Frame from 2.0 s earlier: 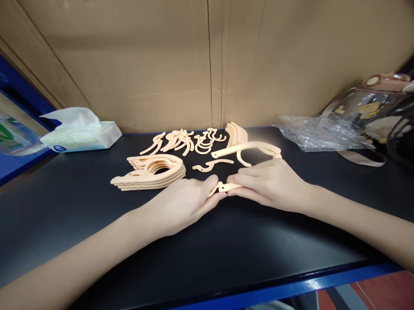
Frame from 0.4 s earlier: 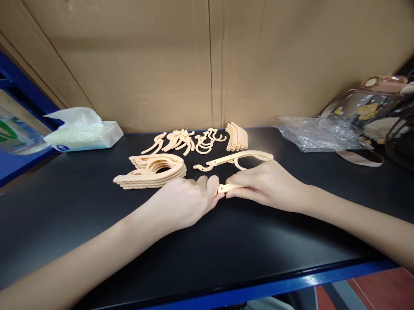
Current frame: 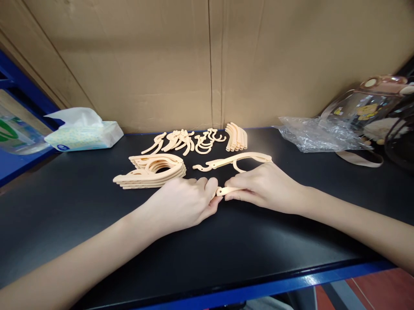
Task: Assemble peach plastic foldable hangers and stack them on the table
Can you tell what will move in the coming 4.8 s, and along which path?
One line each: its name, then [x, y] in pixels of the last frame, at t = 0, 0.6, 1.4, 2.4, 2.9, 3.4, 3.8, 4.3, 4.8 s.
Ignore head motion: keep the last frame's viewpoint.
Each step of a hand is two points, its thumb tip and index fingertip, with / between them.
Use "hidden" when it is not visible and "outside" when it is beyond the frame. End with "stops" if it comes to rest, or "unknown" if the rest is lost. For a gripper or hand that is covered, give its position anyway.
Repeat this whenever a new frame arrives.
peach plastic folding hanger body: [249, 169] [247, 171] [246, 175] [243, 168] [239, 169] [235, 172] [236, 183] [228, 189] [217, 194]
small peach plastic hook piece: [216, 195] [213, 197] [215, 200] [217, 174] [217, 185] hidden hidden hidden hidden
left hand: [215, 194]/[203, 198] [214, 196]/[202, 204] [219, 200]/[212, 206] [209, 188]/[225, 185] [221, 196]/[231, 181] [215, 186]/[227, 181] [214, 178]/[215, 177] [221, 187]/[217, 167] [211, 189]/[219, 177]
right hand: [227, 196]/[230, 195] [225, 197]/[228, 196] [238, 161]/[239, 167] [253, 152]/[242, 150] [247, 156]/[241, 152] [243, 165]/[231, 151] [235, 174]/[227, 165] [232, 184]/[221, 154] [232, 176]/[234, 175]

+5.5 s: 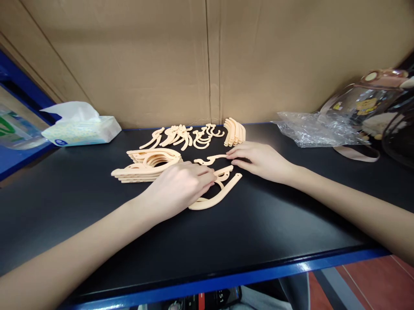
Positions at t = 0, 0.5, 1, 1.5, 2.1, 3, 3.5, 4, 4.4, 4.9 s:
peach plastic folding hanger body: [212, 189] [211, 185] [209, 183] [216, 181] [213, 177] [212, 178] [212, 177] [211, 176] [212, 172] [214, 169]
small peach plastic hook piece: [213, 158] [243, 160] [249, 168] [250, 169] [251, 172] [249, 172] [243, 161] [243, 168] [241, 164] [242, 160]
left hand: [213, 182]/[212, 184] [210, 175]/[211, 176] [206, 171]/[208, 168] [229, 194]/[221, 194] [223, 188]/[214, 190] [223, 188]/[212, 192] [222, 186]/[211, 192] [221, 186]/[210, 192] [220, 181]/[212, 187] [220, 182]/[220, 184]
right hand: [233, 161]/[227, 161] [259, 155]/[249, 153] [237, 170]/[241, 162] [249, 171]/[249, 174] [254, 178]/[254, 174] [250, 177]/[251, 175] [240, 164]/[245, 172] [240, 173]/[240, 181] [239, 164]/[251, 178] [232, 168]/[241, 175]

